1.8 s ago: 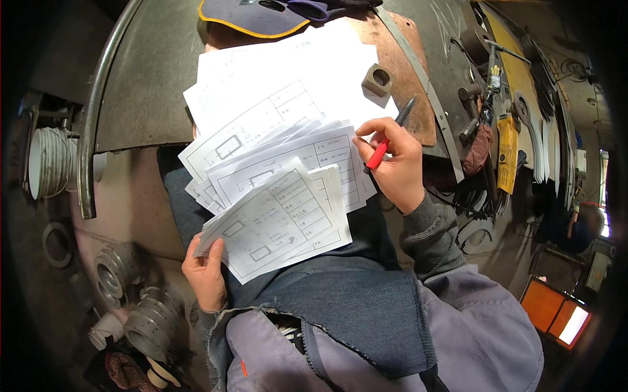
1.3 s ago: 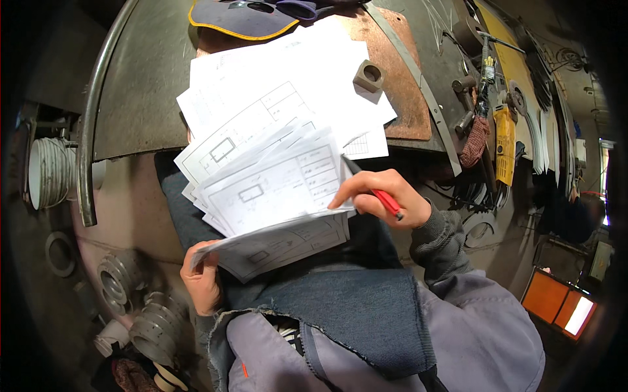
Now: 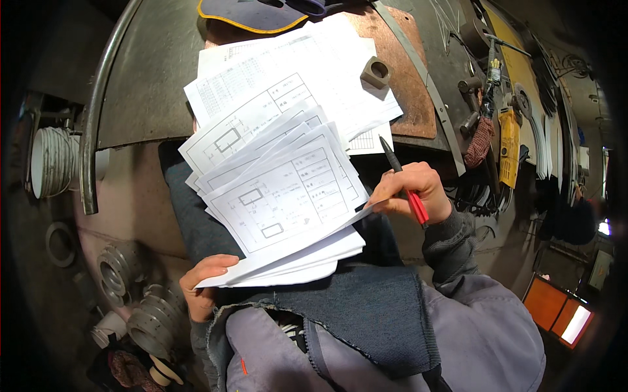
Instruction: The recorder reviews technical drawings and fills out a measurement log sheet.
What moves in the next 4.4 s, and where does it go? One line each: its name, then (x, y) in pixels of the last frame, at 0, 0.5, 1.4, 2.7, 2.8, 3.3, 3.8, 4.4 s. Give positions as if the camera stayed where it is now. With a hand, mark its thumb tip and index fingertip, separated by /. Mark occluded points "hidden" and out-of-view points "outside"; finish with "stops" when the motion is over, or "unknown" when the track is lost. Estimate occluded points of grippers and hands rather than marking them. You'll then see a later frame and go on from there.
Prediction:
red and black pen: (406, 184) (388, 160) (389, 150) (406, 199) (411, 189) (416, 182) (411, 166) (391, 215)
stack of technical drawings: (278, 194) (279, 191) (281, 185) (285, 184) (284, 184) (280, 194) (295, 187) (288, 183)
left hand: (219, 278)/(227, 270) (222, 275)/(230, 265) (231, 266)/(232, 258) (232, 264)/(234, 253) (231, 263)/(234, 253) (233, 301)/(240, 276) (229, 299)/(241, 275) (229, 274)/(235, 260)
right hand: (376, 210)/(376, 203) (354, 177)/(366, 172) (359, 143)/(361, 142) (384, 237)/(391, 226) (391, 220)/(395, 209) (395, 208)/(398, 200) (383, 168)/(387, 158) (371, 243)/(359, 230)

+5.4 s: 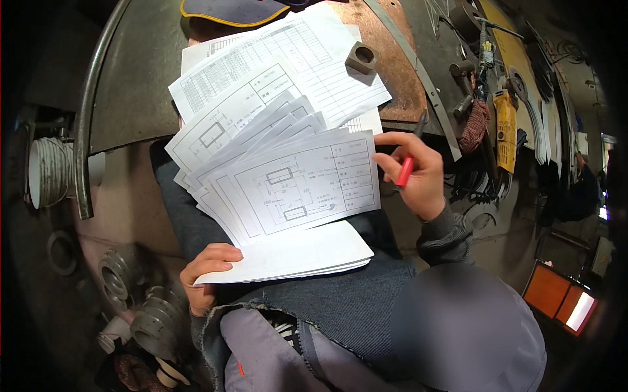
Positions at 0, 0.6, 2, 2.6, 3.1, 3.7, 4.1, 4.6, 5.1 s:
red and black pen: (410, 157) (397, 193) (420, 170) (377, 212) (398, 199) (410, 181) (402, 155) (377, 213) (390, 212)
left hand: (222, 283)/(231, 267) (220, 275)/(228, 257) (212, 254)/(216, 248) (219, 271)/(218, 257) (226, 275)/(224, 259) (228, 282)/(225, 269) (228, 283)/(231, 266) (222, 275)/(227, 257) (222, 279)/(225, 259)
right hand: (376, 162)/(378, 149) (378, 235)/(364, 209) (386, 165)/(395, 156) (356, 240)/(346, 230) (376, 238)/(370, 228) (383, 206)/(382, 198) (372, 170)/(378, 157) (358, 244)/(345, 234) (370, 241)/(361, 233)

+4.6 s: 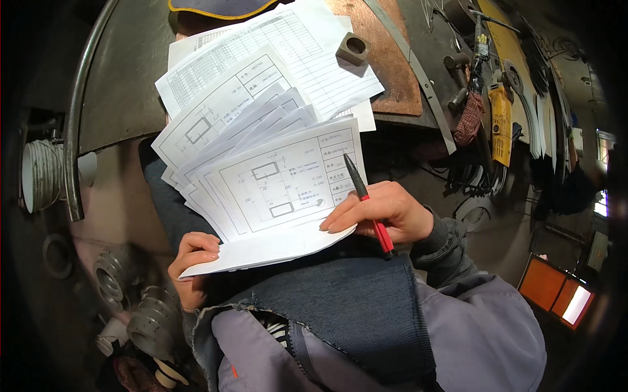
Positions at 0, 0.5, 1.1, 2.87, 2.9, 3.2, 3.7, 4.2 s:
red and black pen: (369, 208) (382, 207) (400, 178) (383, 149) (382, 149) (379, 151) (381, 147) (384, 145)
stack of technical drawings: (273, 171) (272, 176) (271, 173) (269, 170) (269, 170) (267, 173) (254, 179) (254, 180)
left hand: (212, 276)/(217, 257) (213, 280)/(216, 259) (216, 275)/(217, 259) (215, 265)/(220, 253) (215, 262)/(220, 252) (210, 260)/(207, 252) (193, 235)/(186, 222) (220, 218)/(218, 204)
right hand: (351, 240)/(337, 230) (363, 237)/(353, 229) (373, 202)/(366, 194) (355, 156)/(358, 141) (355, 155)/(359, 141) (352, 154)/(356, 140) (354, 152)/(358, 138) (359, 153)/(363, 139)

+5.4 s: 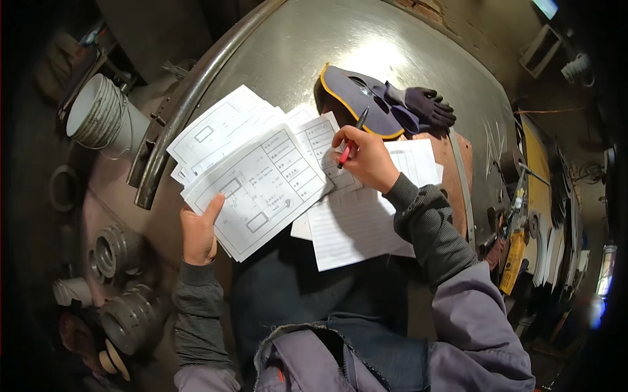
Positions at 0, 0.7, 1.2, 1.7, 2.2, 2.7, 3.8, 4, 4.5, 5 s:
red and black pen: (351, 142) (355, 145) (357, 143) (352, 144) (356, 138) (379, 171) (370, 163) (372, 162) (372, 151) (373, 150)
stack of technical drawings: (253, 171) (265, 165) (276, 178) (276, 189) (280, 191) (281, 183) (279, 184) (278, 182) (278, 185) (276, 190)
left hand: (219, 196)/(215, 182) (204, 203)/(198, 196) (240, 219)/(236, 207) (249, 237)/(237, 219) (260, 242)/(245, 220) (237, 237)/(225, 224) (240, 244)/(237, 230) (240, 243)/(237, 227) (247, 245)/(245, 233) (243, 249)/(245, 244)
right hand: (335, 156)/(339, 146) (333, 157)/(338, 145) (338, 153)/(337, 138) (342, 150)/(333, 128) (334, 146)/(335, 128) (359, 181)/(353, 177) (342, 170)/(344, 175) (341, 170)/(344, 173) (338, 156)/(347, 158) (341, 149)/(344, 152)

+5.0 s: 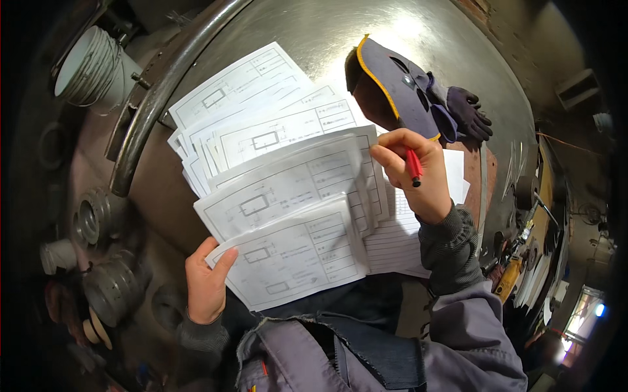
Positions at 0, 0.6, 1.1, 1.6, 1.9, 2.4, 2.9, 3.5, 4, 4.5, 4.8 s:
red and black pen: (412, 160) (403, 151) (397, 150) (403, 149) (414, 178) (387, 195) (412, 222) (417, 223) (436, 247) (402, 238) (388, 228)
stack of technical drawings: (283, 186) (287, 196) (275, 195) (276, 189) (273, 194) (269, 193) (270, 178) (262, 161) (252, 148) (246, 139) (244, 136)
left hand: (235, 250)/(238, 242) (237, 271)/(237, 258) (202, 257)/(201, 240) (208, 250)/(210, 232) (210, 251)/(213, 233) (219, 221)/(226, 205) (214, 202)/(221, 190) (208, 177)/(218, 168) (200, 157)/(206, 148) (191, 147)/(190, 137) (190, 140)/(180, 128)
right hand: (374, 149)/(374, 152) (373, 137)/(374, 137) (370, 143)/(372, 135) (373, 141)/(377, 126) (383, 182)/(387, 161) (361, 212)/(367, 188) (388, 224)/(393, 211) (398, 224)/(401, 212) (434, 250)/(428, 220) (389, 233)/(393, 215) (373, 232)/(378, 204)

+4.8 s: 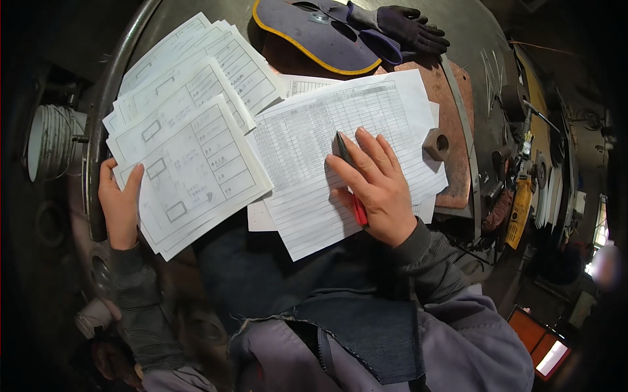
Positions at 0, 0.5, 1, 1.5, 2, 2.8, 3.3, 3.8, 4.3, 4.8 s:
red and black pen: (351, 181) (363, 182) (454, 160) (172, 136) (322, 178) (437, 146) (411, 183) (391, 197) stops
stack of technical drawings: (188, 139) (195, 133) (194, 122) (186, 114) (187, 131) stops
square metal block with a round hole: (437, 145) (437, 145) (442, 142) (158, 138) (153, 128) stops
printed measurement log sheet: (341, 155) (341, 155) (341, 155) (341, 155) (341, 155) (365, 140) (359, 147) stops
left hand: (137, 166)/(127, 159) (123, 172)/(107, 163) (204, 226)/(213, 166) (196, 226)/(205, 177) (250, 243)/(263, 213) (336, 214)/(347, 190) (326, 219)/(341, 198) (318, 226)/(331, 202) (318, 231)/(331, 206) (319, 233)/(331, 209)
right hand: (335, 191)/(330, 158) (346, 190)/(340, 157) (443, 157)/(451, 137) (179, 149)/(156, 130) (290, 170)/(295, 162) (413, 123)/(396, 120) (382, 171)/(378, 171) (365, 186)/(363, 185) (363, 189)/(359, 184) (362, 188)/(357, 183)

